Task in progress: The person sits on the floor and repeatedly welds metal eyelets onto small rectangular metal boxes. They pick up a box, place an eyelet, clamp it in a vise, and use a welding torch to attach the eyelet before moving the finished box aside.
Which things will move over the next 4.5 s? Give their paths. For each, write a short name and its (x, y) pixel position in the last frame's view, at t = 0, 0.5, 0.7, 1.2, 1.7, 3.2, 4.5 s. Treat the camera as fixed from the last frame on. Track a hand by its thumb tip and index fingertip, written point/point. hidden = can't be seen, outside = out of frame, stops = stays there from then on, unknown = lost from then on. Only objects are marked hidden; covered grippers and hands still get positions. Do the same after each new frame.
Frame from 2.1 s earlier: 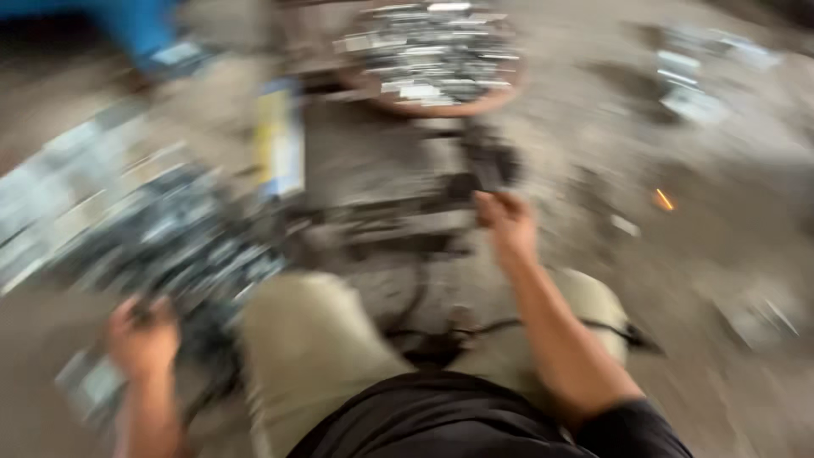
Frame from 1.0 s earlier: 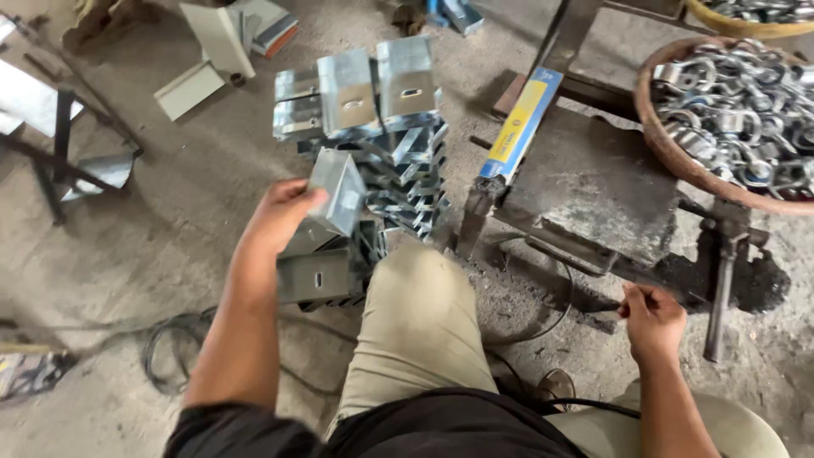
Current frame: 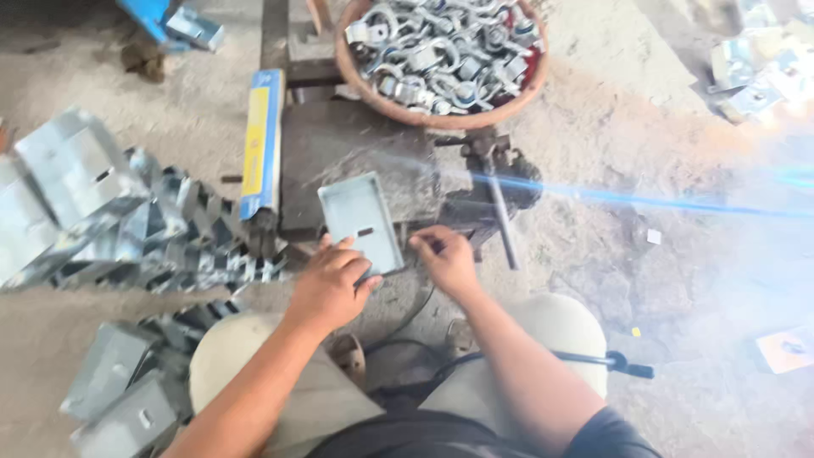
rectangular slotted metal box: (361, 226) (381, 243) (381, 243) (381, 243) (381, 243) (368, 240) (353, 257)
shiny metal eyelet with roller: hidden hidden hidden (439, 25) (420, 190) (356, 216) (349, 236)
metal-handled hammer: (496, 193) (496, 193) (496, 193) (496, 193) (496, 193) hidden (443, 226)
left hand: (373, 277)/(363, 268) (470, 46)/(450, 31) (447, 28)/(433, 3) (445, 51)/(426, 38) (411, 169)/(410, 165) (352, 190)/(354, 179) (343, 214)/(341, 202)
right hand: (413, 241)/(417, 236) (410, 228)/(408, 229) (414, 230)/(411, 233) (418, 223)/(414, 223) (423, 227)/(445, 186) unknown

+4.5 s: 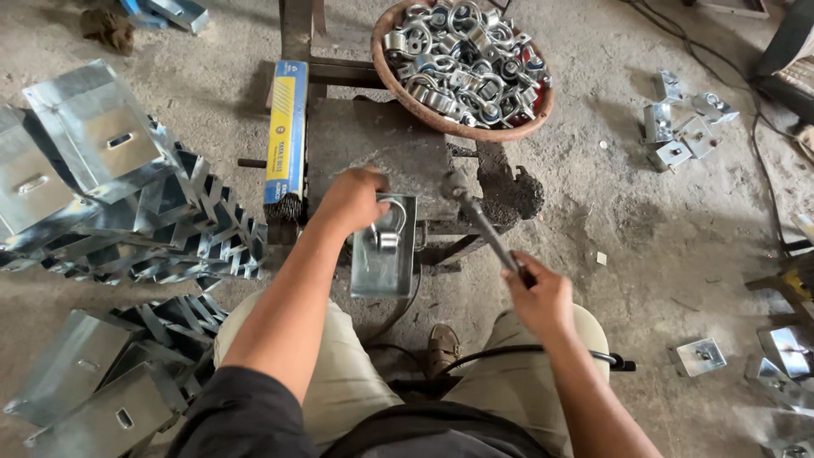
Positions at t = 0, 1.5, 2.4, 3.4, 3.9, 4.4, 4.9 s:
rectangular slotted metal box: (384, 248) (394, 164) stops
shiny metal eyelet with roller: (389, 226) (398, 158) (397, 155) (396, 156) hidden hidden hidden
metal-handled hammer: (481, 223) (512, 208) stops
black welding electrode holder: (621, 364) (610, 354) (473, 200) (458, 205) (457, 205) (456, 205) (467, 201)
left hand: (386, 205)/(384, 193) (390, 156)/(388, 149) (383, 154)/(385, 149) stops
right hand: (505, 274)/(515, 252) (614, 339)/(601, 340) (451, 222)/(481, 194) (436, 230)/(461, 199) (434, 230)/(461, 196) (433, 232)/(459, 196) (444, 223)/(473, 193)

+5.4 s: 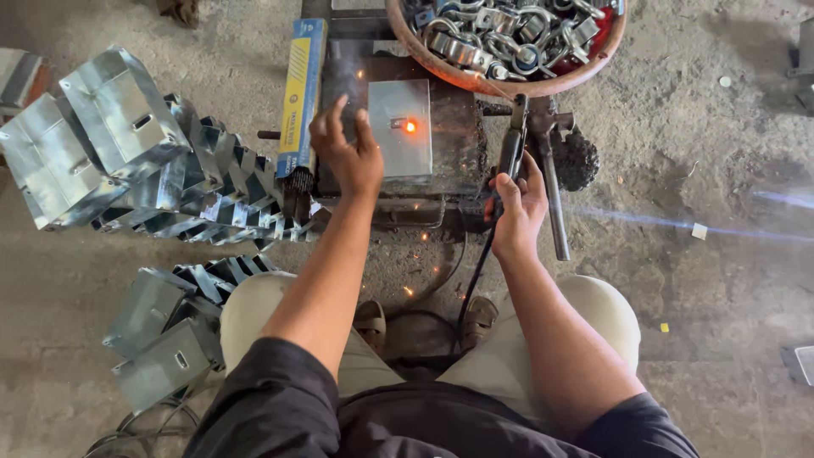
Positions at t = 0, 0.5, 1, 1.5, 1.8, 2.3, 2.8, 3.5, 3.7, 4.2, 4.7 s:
rectangular slotted metal box: (399, 127) (402, 131) (379, 151) (394, 120) (404, 153) stops
shiny metal eyelet with roller: (401, 125) (401, 126) (378, 155) (399, 133) (402, 150) (402, 151) hidden hidden hidden hidden hidden
black welding electrode holder: (511, 153) (518, 160) (532, 173) (534, 162) (503, 170) (472, 184) (469, 186) (468, 185) (467, 186) (498, 170) (400, 218)
left hand: (367, 113)/(345, 97) (442, 182)/(365, 155) (336, 200)/(403, 193) (357, 170)/(375, 146) (363, 203)/(345, 118) (360, 207)/(348, 126) (361, 205)/(350, 127) (363, 206)/(350, 127) (362, 206)/(350, 130) (387, 198)/(363, 140) (427, 314)/(428, 285)
right hand: (501, 178)/(518, 152) (514, 192)/(525, 151) (536, 190)/(540, 152) (536, 187)/(540, 150) (490, 191)/(517, 158) (456, 211)/(483, 172) (452, 213)/(478, 171) (451, 215)/(476, 175) (449, 215)/(474, 175) (505, 189)/(502, 161) (408, 254)/(404, 227)

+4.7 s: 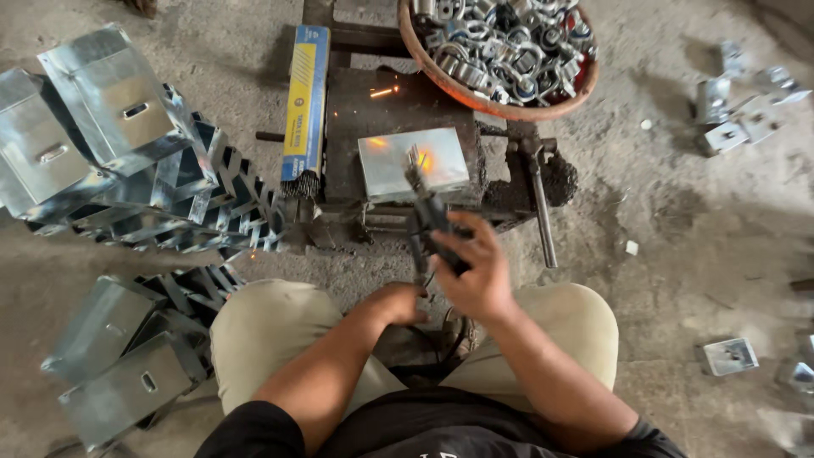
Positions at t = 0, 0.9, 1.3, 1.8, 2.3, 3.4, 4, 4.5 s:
rectangular slotted metal box: (412, 163) (412, 163) (412, 163) (412, 163) (412, 163) (420, 166) (595, 260) outside
black welding electrode holder: (434, 223) (389, 214) (390, 217) (393, 216) (395, 215) (655, 336) (662, 388) hidden
left hand: (428, 320)/(426, 293) (432, 316)/(434, 291) (434, 317)/(435, 289) (435, 317)/(437, 288) (432, 318)/(433, 288) (384, 213)/(354, 118) (608, 298)/(645, 226) outside
right hand: (439, 257)/(438, 231) (392, 244)/(389, 218) (394, 241)/(390, 217) (397, 242)/(394, 218) (398, 240)/(396, 216) (694, 325)/(651, 322) (688, 393)/(670, 409) (734, 447)/outside

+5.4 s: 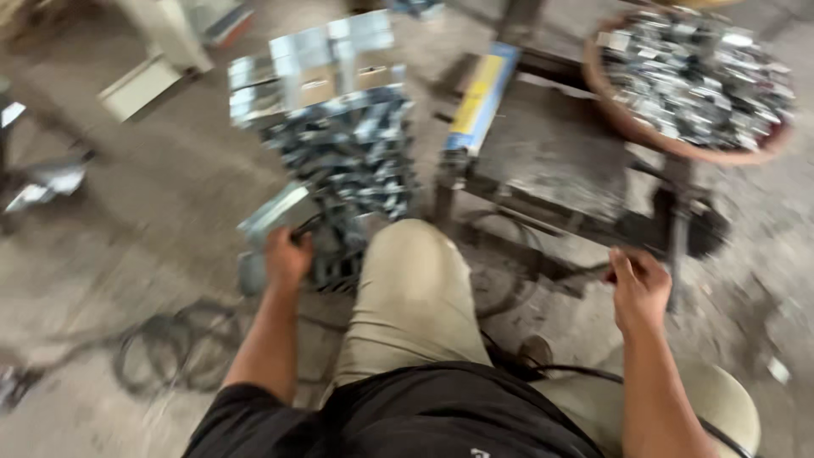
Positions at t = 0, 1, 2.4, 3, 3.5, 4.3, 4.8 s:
metal-handled hammer: (678, 223) (678, 223) (691, 205) (586, 191) (609, 187) (663, 220) (665, 208)
rectangular slotted metal box: (280, 216) (406, 205) (549, 153) (554, 146) (555, 147) (542, 200) (539, 211)
left hand: (314, 227)/(297, 222) (378, 184)/(371, 200) (571, 95)/(560, 113) (573, 88)/(560, 104) (577, 89)/(562, 110) (555, 245)/(547, 234) (721, 100)/(710, 85)
right hand: (619, 251)/(616, 256) (623, 214)/(617, 217) (680, 224)/(699, 213) (608, 214)/(622, 196) (618, 210)/(636, 192) (672, 254)/(685, 230) (655, 227)/(689, 209)

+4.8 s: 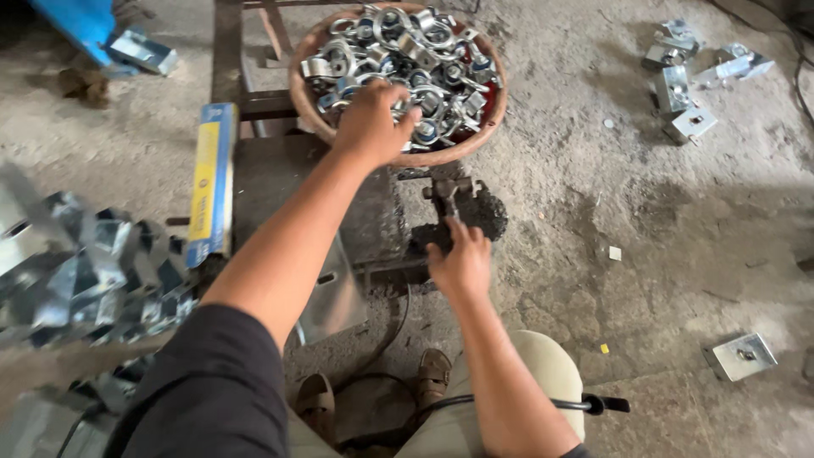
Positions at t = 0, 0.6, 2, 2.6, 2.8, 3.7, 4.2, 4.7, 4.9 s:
metal-handled hammer: (449, 206) (456, 225) (456, 225) (461, 218) (460, 222) (390, 271) (690, 448) (454, 232) (465, 225)
rectangular slotted metal box: (331, 290) (331, 290) (331, 290) (326, 287) (325, 288) (334, 287) (341, 273) (330, 290) (319, 280)
shiny metal eyelet with roller: hidden hidden (332, 293) (305, 269) (305, 267) (312, 272) (320, 260) (311, 278) (299, 266)
left hand: (416, 114)/(402, 99) outside (307, 253)/(312, 270) (301, 235)/(299, 230) (300, 237)/(293, 234) (313, 245)/(305, 231) (301, 237)/(294, 227) (300, 258)/(290, 240) (292, 248)/(277, 238)
right hand: (434, 249)/(454, 218) (425, 235)/(439, 208) (343, 332)/(342, 312) (453, 266)/(467, 241) (441, 278)/(459, 253) (395, 363)/(402, 330) (520, 394)/(531, 368) (458, 299)/(471, 271) (477, 283)/(481, 253)

